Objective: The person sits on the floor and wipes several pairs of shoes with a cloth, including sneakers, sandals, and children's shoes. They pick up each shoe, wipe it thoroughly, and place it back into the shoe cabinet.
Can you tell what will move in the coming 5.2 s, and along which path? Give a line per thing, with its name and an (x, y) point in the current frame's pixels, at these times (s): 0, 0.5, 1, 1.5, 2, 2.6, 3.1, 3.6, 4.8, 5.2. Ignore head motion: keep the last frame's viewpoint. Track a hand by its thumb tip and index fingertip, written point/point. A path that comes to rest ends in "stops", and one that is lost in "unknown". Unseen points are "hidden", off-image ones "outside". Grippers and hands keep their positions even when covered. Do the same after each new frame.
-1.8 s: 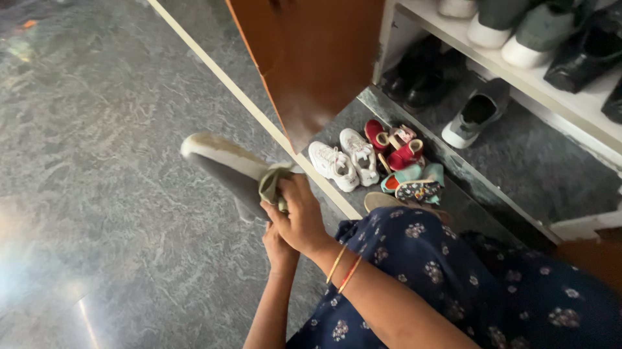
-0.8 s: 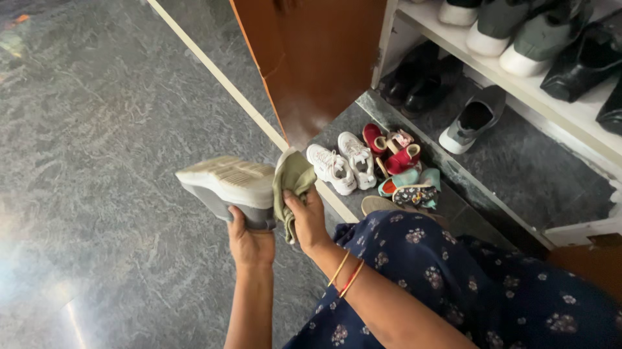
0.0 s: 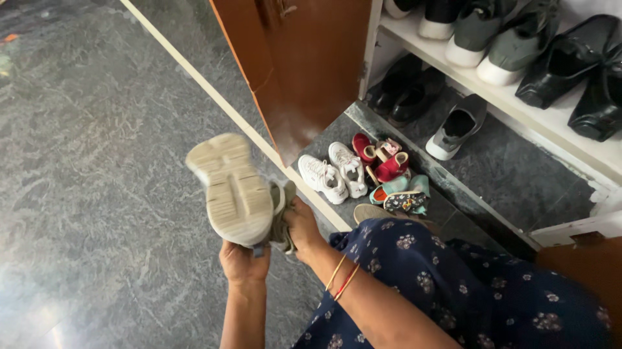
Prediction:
grey slip-on shoe: (233, 192) (283, 216) (257, 202) (262, 206) (275, 219) (260, 230) (356, 164) (432, 139) (452, 118) (458, 120)
grey slip-on shoe: (457, 127) (457, 127) (457, 127) (457, 127) (457, 127) (457, 127) (457, 127) (457, 127) (497, 137) (495, 134)
olive green cloth: (281, 213) (317, 170) (298, 198) (302, 196) (314, 195) (298, 220) (356, 214) (412, 180) (471, 172) (465, 172)
left hand: (229, 225)/(239, 206) (261, 245)/(273, 231) (242, 226)/(253, 210) (241, 225)/(251, 214) (251, 238)/(264, 227) (270, 241)/(263, 250) (338, 200)/(338, 196) (396, 190)/(391, 181) (436, 143)/(444, 136) (459, 141)/(471, 129)
right hand: (278, 208)/(270, 194) (309, 169)/(308, 167) (287, 193)/(282, 186) (298, 197)/(292, 186) (311, 187)/(307, 180) (299, 222)/(298, 207) (352, 209)/(346, 193) (428, 181)/(422, 168) (483, 155)/(500, 158) (471, 154)/(485, 143)

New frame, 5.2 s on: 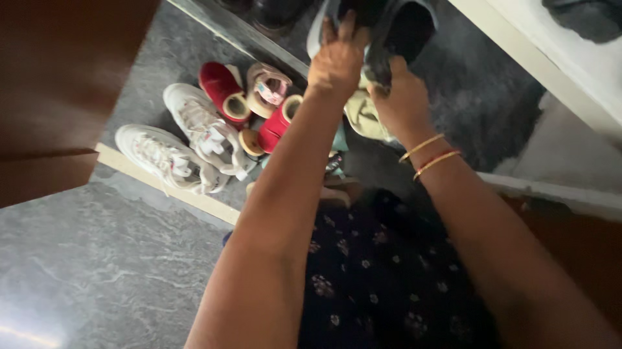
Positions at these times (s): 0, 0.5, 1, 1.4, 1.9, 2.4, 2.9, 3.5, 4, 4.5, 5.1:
grey slip-on shoe: (340, 19) (322, 39) stops
grey slip-on shoe: (400, 41) (372, 59) stops
olive green cloth: (364, 114) (366, 138) (387, 209) (276, 186) (263, 180) (259, 179) (248, 171) outside outside outside outside
white Fila sneaker: (167, 159) (167, 159) (174, 182) (178, 172) (171, 172) (175, 160) (169, 174) (57, 299) outside (46, 309) (65, 324)
left hand: (351, 55)/(364, 29) (259, 175)/(251, 140) (220, 225)/(211, 206) (212, 203)/(196, 192) (187, 178)/(194, 182) (163, 185)/(185, 167) (166, 215)/(182, 197) outside/(51, 325) outside outside/(99, 301) (152, 329)/(136, 304)
right hand: (370, 83)/(387, 58) (369, 115)/(359, 99) (356, 178)/(397, 185) (275, 176)/(284, 166) (271, 167)/(268, 159) (266, 165)/(264, 160) (251, 155)/(253, 146) outside outside outside outside

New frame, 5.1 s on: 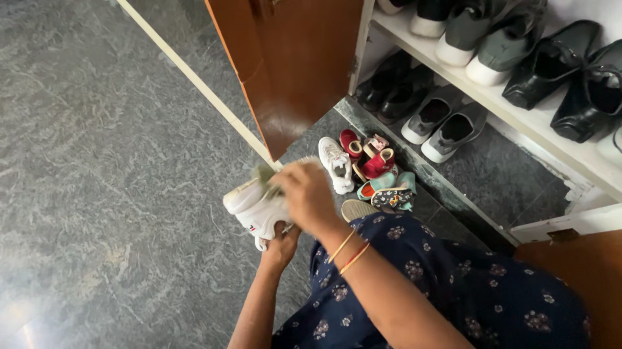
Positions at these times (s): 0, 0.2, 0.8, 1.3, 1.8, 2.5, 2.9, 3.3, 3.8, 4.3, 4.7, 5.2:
olive green cloth: (266, 177) (288, 162) (279, 169) (245, 216) (263, 179) (292, 159) (300, 141) (318, 180) (328, 164) (299, 160) (322, 159) (282, 197)
white Fila sneaker: (260, 204) (265, 199) (258, 205) (269, 195) (253, 209) (251, 199) (246, 192) (276, 179) (262, 192) (245, 203) (259, 191) (239, 152)
left hand: (302, 223)/(293, 211) (303, 220)/(296, 212) (294, 222)/(287, 215) (297, 232)/(289, 213) (289, 226)/(283, 217) (281, 220)/(275, 206) (259, 212)/(251, 192) (270, 212)/(266, 190) (278, 215)/(271, 198) (274, 218)/(267, 202) (262, 215)/(249, 196) (202, 202)/(237, 172)
right hand: (281, 191)/(272, 182) (296, 178)/(290, 167) (288, 182)/(288, 170) (260, 222)/(251, 217) (277, 190)/(270, 178) (288, 178)/(287, 164) (303, 165)/(306, 152) (318, 157)/(315, 151) (332, 154)/(336, 146) (299, 180)/(294, 166) (323, 159)/(324, 145) (280, 205)/(279, 186)

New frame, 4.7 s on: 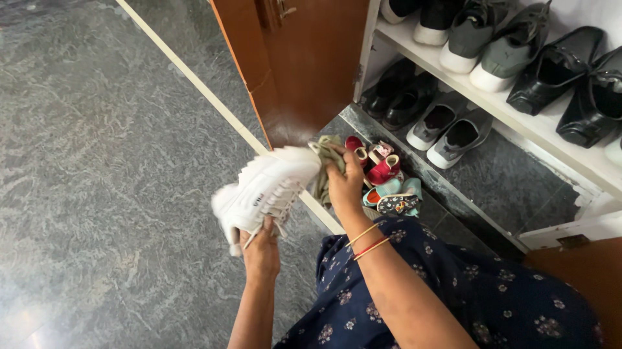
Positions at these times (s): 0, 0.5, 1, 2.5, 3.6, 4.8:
olive green cloth: (328, 160) (287, 198) (294, 192) (318, 186) (421, 174) (468, 205)
white Fila sneaker: (265, 192) (247, 153) (257, 161) (249, 206) (419, 132) (459, 182)
left hand: (268, 216)/(256, 197) (210, 202)/(244, 173) (210, 210)/(254, 179) (250, 211)/(261, 196) (375, 136)/(406, 132) (403, 195)/(405, 202)
right hand: (328, 161)/(330, 147) (286, 206)/(284, 187) (289, 198)/(291, 172) (329, 162)/(309, 173) (402, 174)/(425, 156) (472, 193)/(474, 203)

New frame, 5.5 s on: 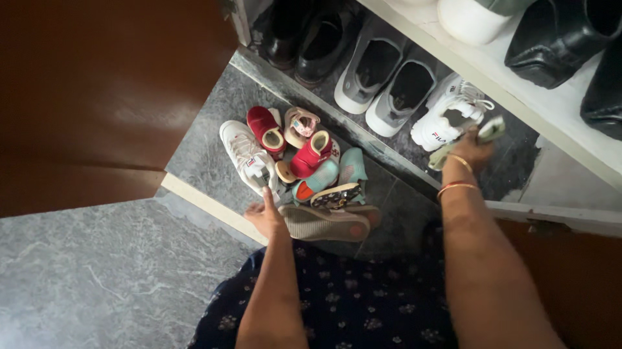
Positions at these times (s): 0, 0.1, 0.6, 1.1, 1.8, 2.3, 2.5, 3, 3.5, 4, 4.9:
olive green cloth: (466, 143) (461, 157) (383, 203) (396, 199) (272, 327) outside outside outside (273, 284) (238, 333) (292, 335)
white Fila sneaker: (249, 159) (249, 159) (247, 191) (263, 152) outside outside outside outside outside outside outside
left hand: (267, 188)/(258, 200) (266, 186)/(252, 194) (275, 203)/(260, 199) (309, 170)/(290, 155) outside/(152, 333) outside outside outside outside outside/(152, 315) outside
right hand: (473, 126)/(479, 132) (468, 140)/(469, 148) (384, 188)/(397, 184) (398, 187)/(399, 179) (248, 300)/(227, 265) outside/(230, 335) outside outside (286, 292)/(300, 283) (241, 332)/(236, 314) (265, 326)/(263, 293)

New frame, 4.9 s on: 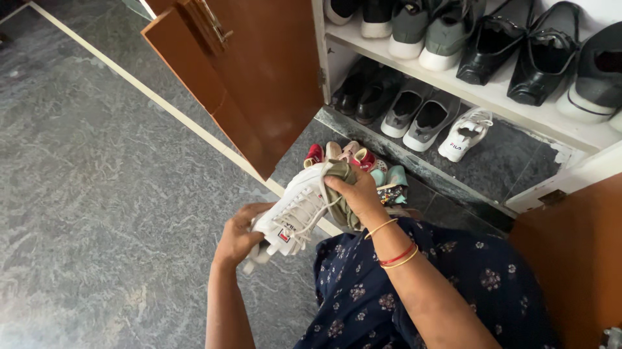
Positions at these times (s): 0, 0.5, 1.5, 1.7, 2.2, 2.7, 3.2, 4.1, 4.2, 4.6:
olive green cloth: (341, 194) (352, 182) (292, 193) (304, 179) (294, 223) (319, 182) (337, 165) (325, 182) (331, 182) (311, 196)
white Fila sneaker: (296, 211) (309, 178) (297, 177) (295, 194) (287, 193) (295, 189) (299, 200) (273, 212) stops
left hand: (264, 233)/(270, 203) (264, 201)/(268, 191) (265, 205)/(294, 194) (264, 208)/(293, 196) (253, 212)/(282, 199) (262, 209)/(295, 192) (271, 215)/(302, 199) (299, 237)/(298, 225) (306, 236)/(303, 227) (310, 230)/(307, 216)
right hand: (329, 179)/(328, 170) (345, 162)/(353, 154) (297, 208)/(287, 201) (315, 189)/(301, 179) (295, 223)/(292, 207) (317, 190)/(329, 185) (342, 175)/(344, 155) (328, 184)/(325, 174) (341, 180)/(333, 164) (317, 204)/(315, 182)

